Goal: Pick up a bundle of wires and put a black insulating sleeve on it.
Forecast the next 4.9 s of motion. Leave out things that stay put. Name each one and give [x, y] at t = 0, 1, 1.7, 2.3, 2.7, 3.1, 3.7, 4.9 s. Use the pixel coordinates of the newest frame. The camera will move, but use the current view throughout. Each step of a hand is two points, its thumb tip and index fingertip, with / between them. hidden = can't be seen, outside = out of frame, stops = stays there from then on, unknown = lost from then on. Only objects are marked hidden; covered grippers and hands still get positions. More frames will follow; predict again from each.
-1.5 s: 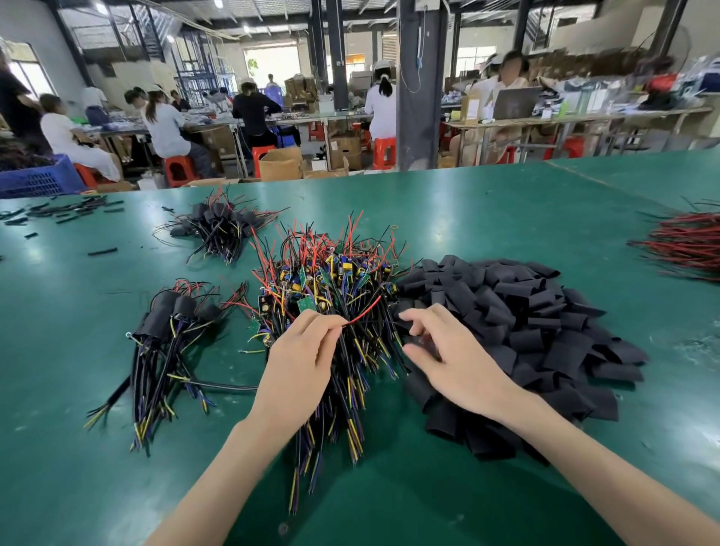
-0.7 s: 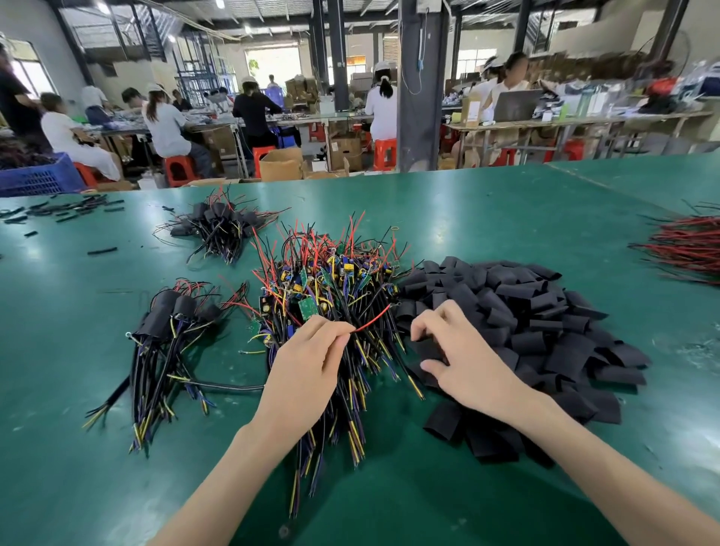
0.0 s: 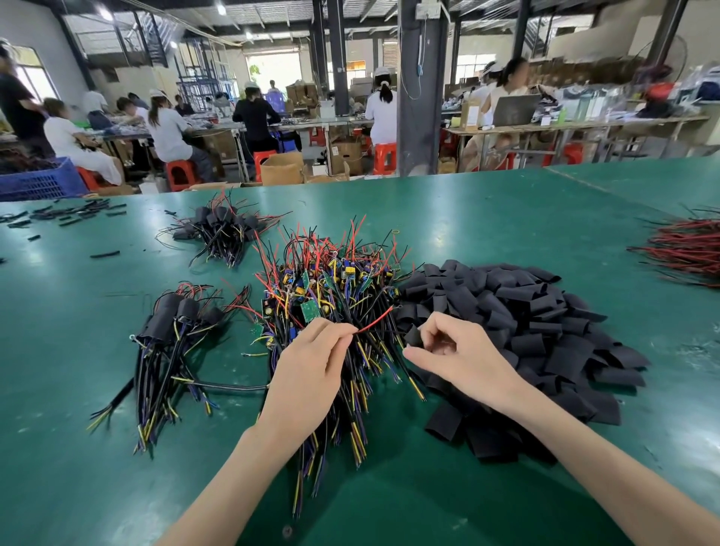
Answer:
wire bundle with small circuit board: [315, 358] [319, 359] [324, 367] [341, 378] [338, 342] [375, 359] [380, 355] [383, 354]
black insulating sleeve: [417, 339] [422, 347] [420, 348] [423, 344] [418, 341] [410, 352] [409, 348] [400, 352]
left hand: [345, 336]/[354, 330] [349, 337]/[356, 329] [344, 366]/[365, 342] [376, 387]/[368, 359] [360, 348]/[358, 337] [378, 370]/[381, 351] [376, 362]/[385, 337] [369, 358]/[372, 344]
right hand: [404, 353]/[433, 352] [401, 365]/[400, 295] [401, 367]/[388, 331] [414, 347]/[405, 348] [414, 361]/[413, 325] [399, 360]/[390, 324] [402, 363]/[399, 340] [389, 363]/[379, 334]

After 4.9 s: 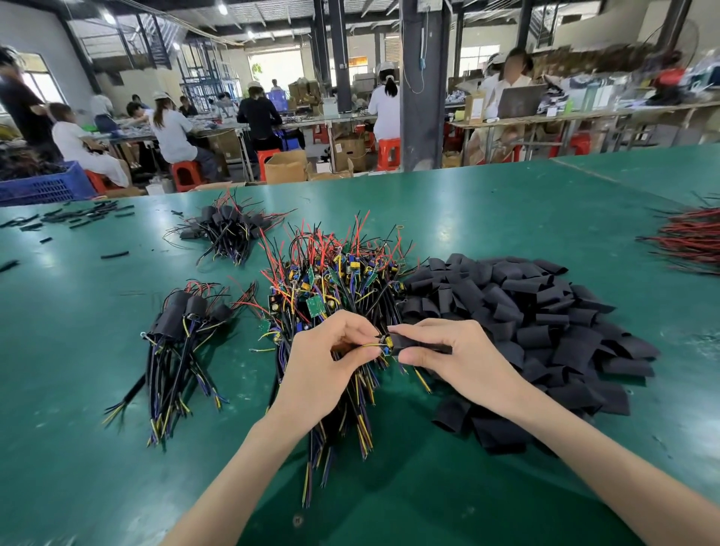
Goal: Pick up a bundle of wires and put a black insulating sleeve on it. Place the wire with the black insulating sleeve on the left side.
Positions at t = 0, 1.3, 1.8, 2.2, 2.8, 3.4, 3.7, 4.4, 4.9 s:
wire bundle with small circuit board: [389, 346] [372, 319] [192, 340] [217, 343] stops
black insulating sleeve: [406, 343] [381, 314] [207, 316] [226, 326] stops
wire bundle with small circuit board: hidden hidden hidden [288, 311] [292, 310] [280, 266] [296, 311] [312, 339] [324, 348]
left hand: [376, 350]/[378, 336] [356, 323]/[361, 317] [179, 337]/[182, 324] [335, 303]/[312, 308] [305, 298]/[303, 278] [285, 265]/[270, 219] [325, 311]/[332, 291] [343, 318]/[354, 302] [361, 322]/[372, 318]
right hand: [396, 356]/[385, 327] [399, 350]/[399, 301] [430, 336]/[429, 303] [441, 340]/[431, 311] [452, 322]/[446, 301] [437, 338]/[420, 321] [422, 335]/[436, 333] [422, 344]/[422, 317] [417, 333]/[409, 304]

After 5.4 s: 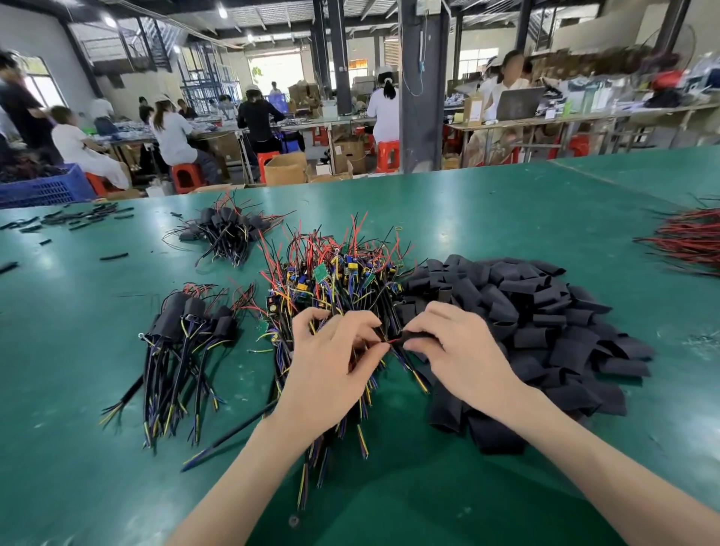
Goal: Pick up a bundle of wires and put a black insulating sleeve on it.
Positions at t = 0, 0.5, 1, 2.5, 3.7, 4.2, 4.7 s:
wire bundle with small circuit board: [341, 358] [375, 318] [380, 336] [379, 329] [389, 341] [303, 280] [171, 337]
black insulating sleeve: [416, 337] [463, 305] [415, 330] [409, 334] [399, 340] [312, 271] [174, 310]
left hand: [390, 344]/[378, 321] [343, 325]/[345, 325] [376, 339]/[373, 329] [368, 337]/[370, 323] [368, 342]/[379, 330] [289, 289]/[286, 274] [181, 337]/[183, 325]
right hand: [408, 346]/[410, 339] [450, 311]/[446, 306] [409, 345]/[400, 308] [403, 350]/[395, 317] [393, 357]/[392, 325] [401, 329]/[407, 282] [470, 319]/[470, 295]

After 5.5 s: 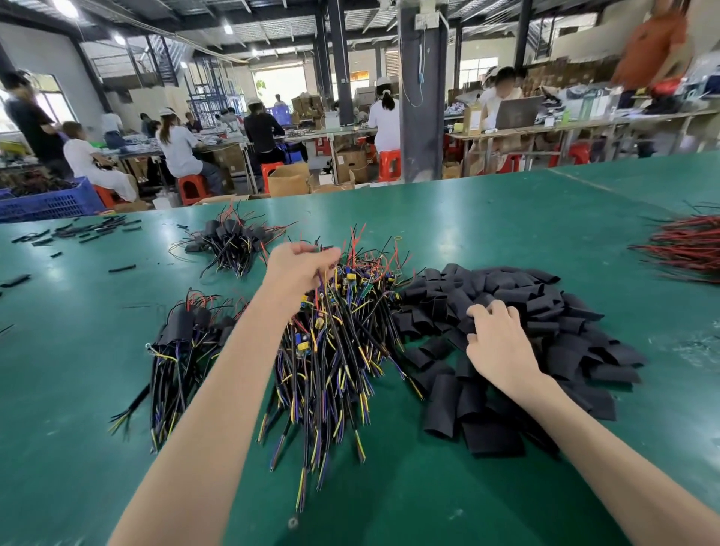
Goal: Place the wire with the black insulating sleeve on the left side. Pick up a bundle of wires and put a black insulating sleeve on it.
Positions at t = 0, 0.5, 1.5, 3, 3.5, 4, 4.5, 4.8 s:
wire bundle with small circuit board: [315, 287] [252, 212] [295, 344] [342, 367] [352, 371] [354, 345] [369, 346] [372, 344]
black insulating sleeve: hidden [459, 303] [421, 329] [402, 354] [437, 333] [425, 335] [409, 347] [408, 348]
left hand: [340, 253]/[320, 248] [276, 167]/[291, 169] [323, 330]/[327, 335] [385, 359]/[382, 348] [372, 363]/[365, 362] [364, 355]/[361, 336] [370, 355]/[371, 328] [370, 355]/[369, 330]
right hand: [474, 334]/[473, 314] [460, 303]/[457, 291] [412, 350]/[403, 304] [394, 371]/[386, 345] [415, 341]/[413, 330] [405, 348]/[401, 322] [396, 366]/[391, 333] [395, 366]/[389, 333]

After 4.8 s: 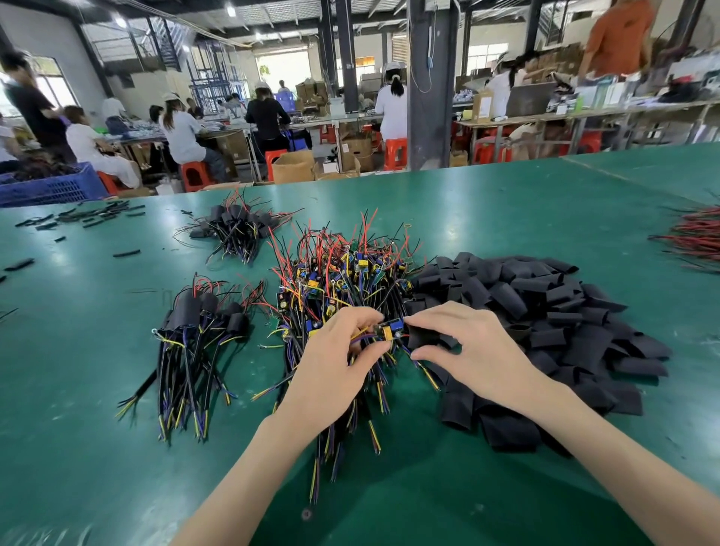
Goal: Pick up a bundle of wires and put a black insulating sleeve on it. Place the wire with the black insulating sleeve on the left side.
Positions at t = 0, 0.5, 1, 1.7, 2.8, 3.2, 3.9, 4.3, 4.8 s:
wire bundle with small circuit board: [390, 331] [396, 345] [396, 338] [395, 339] [187, 347] [183, 341] stops
black insulating sleeve: [423, 337] [420, 343] [416, 339] [410, 335] [249, 327] [185, 323] stops
wire bundle with small circuit board: hidden hidden hidden hidden hidden hidden [309, 236] [289, 227] [317, 313]
black insulating sleeve: hidden hidden hidden hidden hidden hidden hidden [475, 295] [442, 315]
left hand: [386, 343]/[385, 317] [393, 352]/[395, 338] [389, 349]/[386, 314] [381, 333]/[384, 343] [210, 335]/[200, 319] [362, 275]/[333, 265] [314, 204]/[297, 176] [317, 200]/[326, 210] [337, 295]/[346, 295]
right hand: [411, 354]/[405, 321] [408, 360]/[400, 328] [404, 354]/[397, 326] [398, 353]/[398, 301] [472, 320]/[468, 300] [474, 322]/[475, 295] [472, 327]/[486, 317] [461, 310]/[471, 280] [429, 336]/[432, 303]

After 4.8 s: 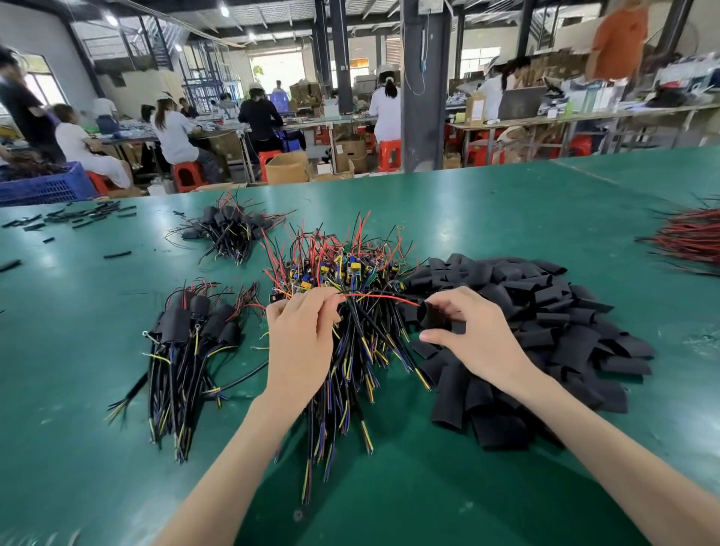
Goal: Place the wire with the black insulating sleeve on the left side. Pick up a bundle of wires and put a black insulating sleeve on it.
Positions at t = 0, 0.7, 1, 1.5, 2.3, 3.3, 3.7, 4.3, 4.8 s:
wire bundle with small circuit board: [309, 315] [336, 338] [364, 345] [382, 326] [387, 330] [387, 339] stops
black insulating sleeve: [433, 316] [417, 328] [446, 321] [455, 311] [421, 328] [410, 340] [412, 341] [411, 340] [404, 341]
left hand: [329, 297]/[339, 297] [376, 319]/[376, 323] [404, 354]/[386, 321] [389, 340]/[371, 329] [382, 339]/[370, 305] [389, 348]/[388, 327] [376, 342]/[385, 316] [381, 340]/[368, 321] [383, 344]/[385, 334]
right hand: [421, 337]/[424, 304] [404, 343]/[407, 312] [423, 324]/[427, 318] [433, 315]/[436, 309] [409, 345]/[407, 311] [401, 359]/[395, 324] stops

